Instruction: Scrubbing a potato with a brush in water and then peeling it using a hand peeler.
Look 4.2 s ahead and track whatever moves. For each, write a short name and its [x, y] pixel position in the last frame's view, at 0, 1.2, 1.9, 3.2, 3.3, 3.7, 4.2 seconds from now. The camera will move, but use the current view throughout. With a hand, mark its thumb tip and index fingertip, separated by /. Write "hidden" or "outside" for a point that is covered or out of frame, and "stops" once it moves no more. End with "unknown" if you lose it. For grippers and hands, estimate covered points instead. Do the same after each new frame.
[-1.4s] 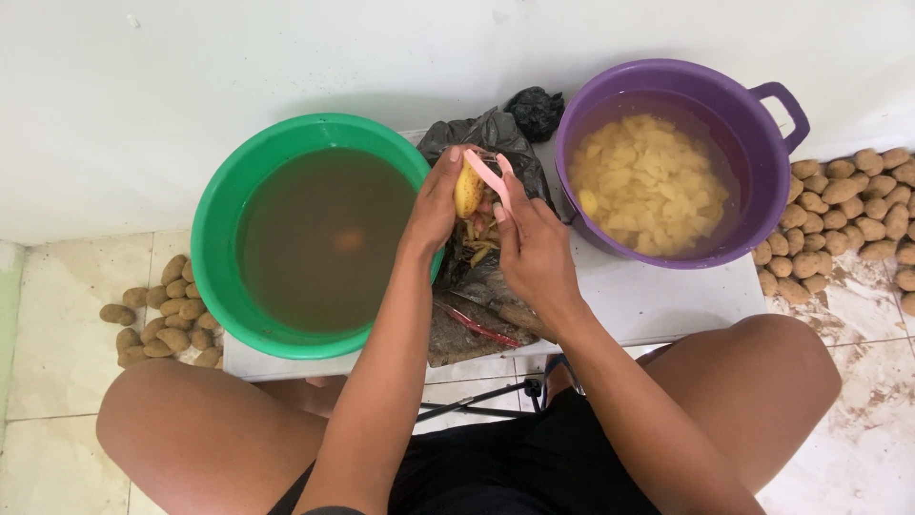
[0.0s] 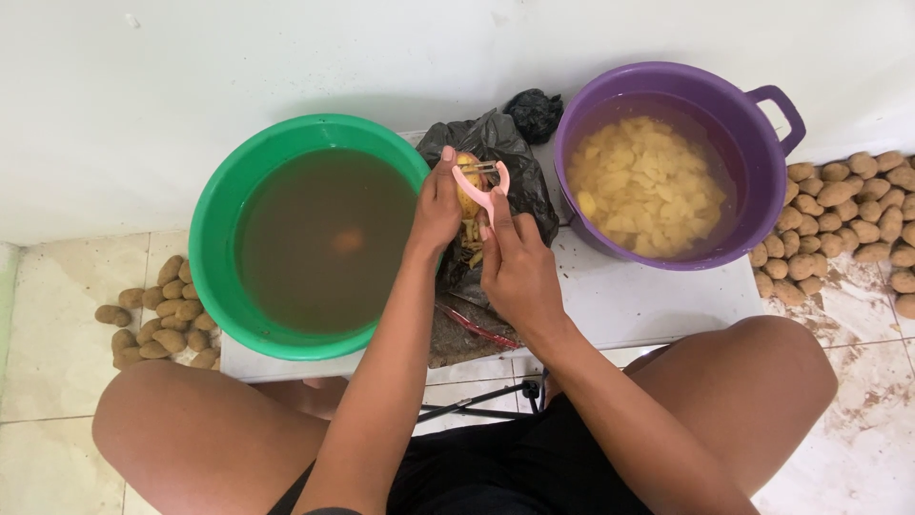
pink hand peeler: [488, 199] [485, 204] [480, 211] [478, 224] [479, 225] [487, 212] [485, 207]
left hand: [445, 156]/[483, 161] [448, 150]/[457, 145] [441, 142]/[482, 157] [432, 138]/[471, 158] [432, 138]/[473, 158] [447, 145]/[476, 142] [446, 141]/[473, 140]
right hand: [493, 233]/[498, 192] [489, 238]/[495, 197] [484, 242]/[487, 200] [487, 256]/[486, 215] [487, 259]/[484, 217] [496, 241]/[495, 203] [491, 238]/[491, 198]

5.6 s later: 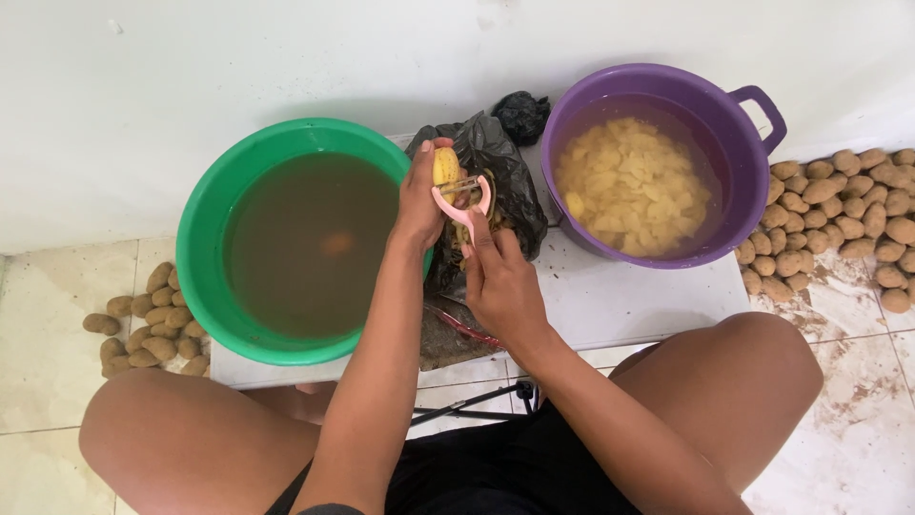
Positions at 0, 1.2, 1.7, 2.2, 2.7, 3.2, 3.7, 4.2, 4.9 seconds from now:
partly peeled yellow potato: [446, 172] [440, 175] [449, 178] [459, 192] [455, 185] [458, 187] [458, 185] [456, 184] [457, 178]
pink hand peeler: [469, 217] [501, 228] [514, 203] [494, 197] [487, 200] [489, 200] [488, 201] [485, 205] [483, 208]
left hand: [425, 146]/[453, 144] [422, 147]/[442, 137] [435, 158]/[459, 138] [454, 176]/[479, 153] [446, 167]/[471, 156] [446, 170]/[474, 157] [442, 166]/[468, 158] [441, 159]/[468, 156] [440, 160]/[451, 152]
right hand: [473, 251]/[475, 210] [507, 249]/[501, 216] [523, 224]/[521, 192] [499, 223]/[502, 185] [494, 230]/[496, 192] [494, 230]/[496, 189] [495, 230]/[495, 191] [491, 235]/[491, 195] [490, 239]/[489, 198]

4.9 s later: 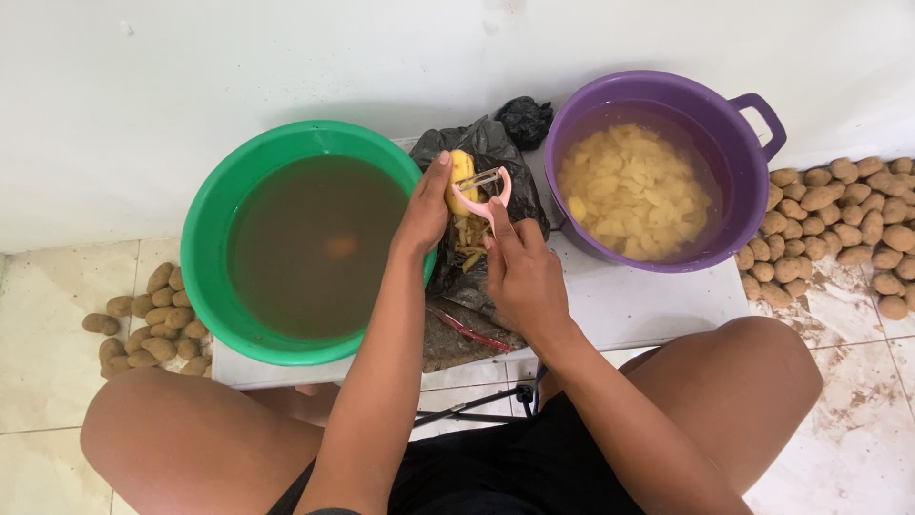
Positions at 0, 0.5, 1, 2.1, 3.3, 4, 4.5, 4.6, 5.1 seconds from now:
partly peeled yellow potato: [462, 180] [458, 177] [455, 173] [446, 169] [460, 192] [461, 186] stops
pink hand peeler: [488, 210] [485, 214] [482, 219] [518, 204] [493, 190] [483, 199] stops
left hand: [446, 162]/[456, 155] [442, 153]/[468, 152] [434, 147]/[469, 160] [474, 170]/[458, 154] [454, 164]/[474, 156] [441, 151]/[475, 156] stops
right hand: [494, 241]/[494, 200] [491, 245]/[492, 205] [489, 249]/[489, 210] [523, 232]/[526, 194] [501, 215]/[503, 179] [488, 233]/[492, 193] [482, 235]/[488, 195] stops

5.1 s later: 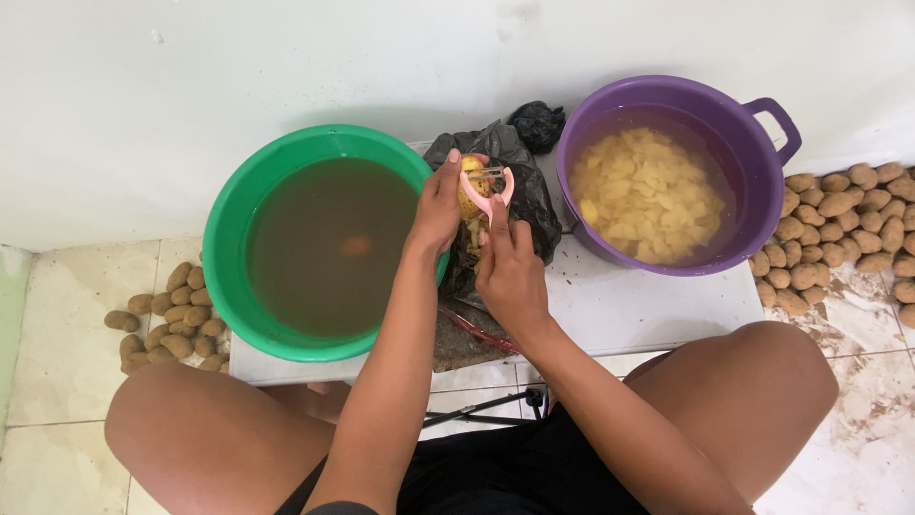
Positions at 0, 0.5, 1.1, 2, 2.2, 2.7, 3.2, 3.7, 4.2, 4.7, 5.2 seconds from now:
partly peeled yellow potato: [472, 186] [471, 185] [471, 184] [459, 174] [458, 175] [456, 172] [454, 173] [455, 175] [456, 173] [462, 186] [467, 188]
pink hand peeler: [490, 205] [489, 206] [489, 209] [480, 213] [489, 219] [523, 207] [539, 195] [540, 196] [541, 193] [526, 186] [491, 201]
left hand: [451, 155]/[487, 160] [448, 151]/[486, 156] [450, 151]/[486, 156] [444, 149]/[470, 144] [448, 155]/[464, 147] [479, 178]/[469, 150] [474, 168]/[468, 145] [478, 181]/[471, 151] [485, 179]/[472, 155] [449, 157]/[477, 153] [448, 157]/[481, 155]
right hand: [488, 239]/[496, 199] [487, 238]/[494, 198] [485, 241]/[494, 199] [486, 244]/[485, 203] [503, 241]/[491, 206] [534, 229]/[522, 195] [551, 222]/[543, 182] [550, 221]/[544, 184] [547, 218]/[545, 182] [534, 209]/[537, 172] [498, 230]/[497, 190]

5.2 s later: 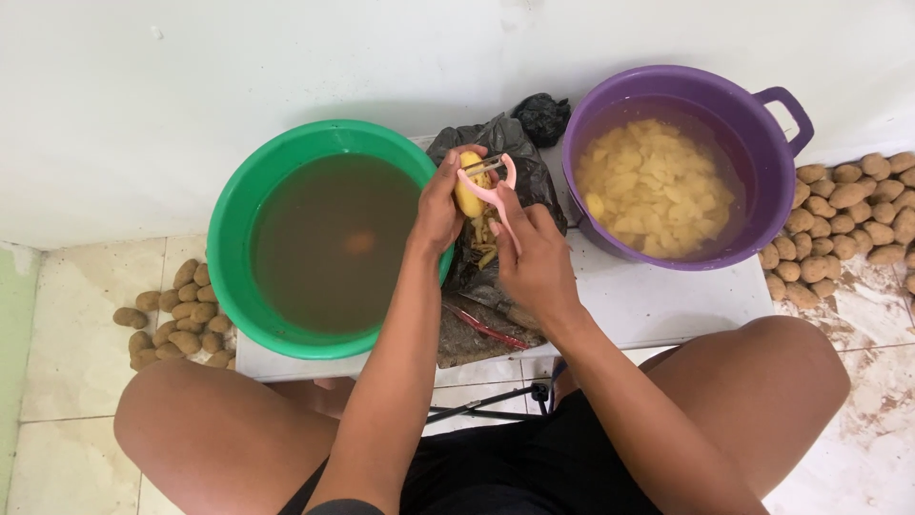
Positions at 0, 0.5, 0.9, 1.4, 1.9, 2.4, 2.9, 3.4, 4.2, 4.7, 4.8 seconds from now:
pink hand peeler: [495, 196] [493, 200] [491, 203] [489, 207] [485, 212] [484, 213] [481, 217] [483, 221] [476, 223] stops
left hand: [451, 152]/[484, 149] [455, 155]/[487, 155] [450, 153]/[485, 155] [447, 153]/[482, 156] [449, 151]/[481, 156] [449, 153]/[482, 159] [446, 149]/[479, 157] [449, 149]/[481, 160] [442, 148]/[475, 159] stops
right hand: [502, 225]/[501, 185] [504, 227]/[503, 187] [497, 233]/[495, 193] [494, 236]/[493, 195] [491, 241]/[490, 201] [489, 244]/[491, 204] [490, 247]/[489, 208] [491, 251]/[489, 213] [483, 253]/[483, 213] stops

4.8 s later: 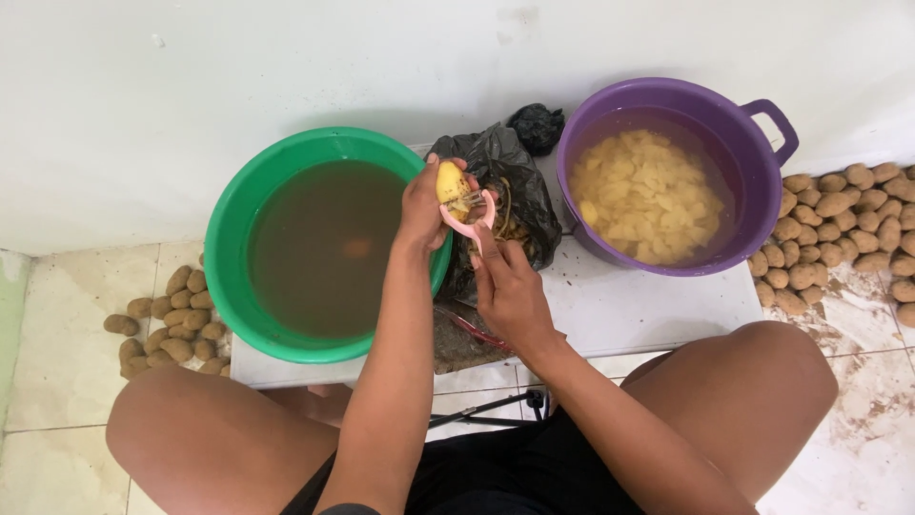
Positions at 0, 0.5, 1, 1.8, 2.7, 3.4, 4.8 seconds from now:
pink hand peeler: [472, 230] [474, 231] [480, 227] [487, 240] [517, 215] [480, 214] [514, 213]
left hand: [432, 154]/[466, 164] [430, 157]/[462, 163] [438, 159]/[468, 164] [415, 147]/[443, 152] [429, 162]/[451, 156] [444, 167]/[468, 159] [441, 163]/[451, 157]
right hand: [480, 262]/[478, 225] [483, 262]/[480, 224] [490, 256]/[487, 220] [496, 264]/[491, 229] [525, 235]/[528, 208] [490, 242]/[489, 207] [525, 236]/[527, 200]

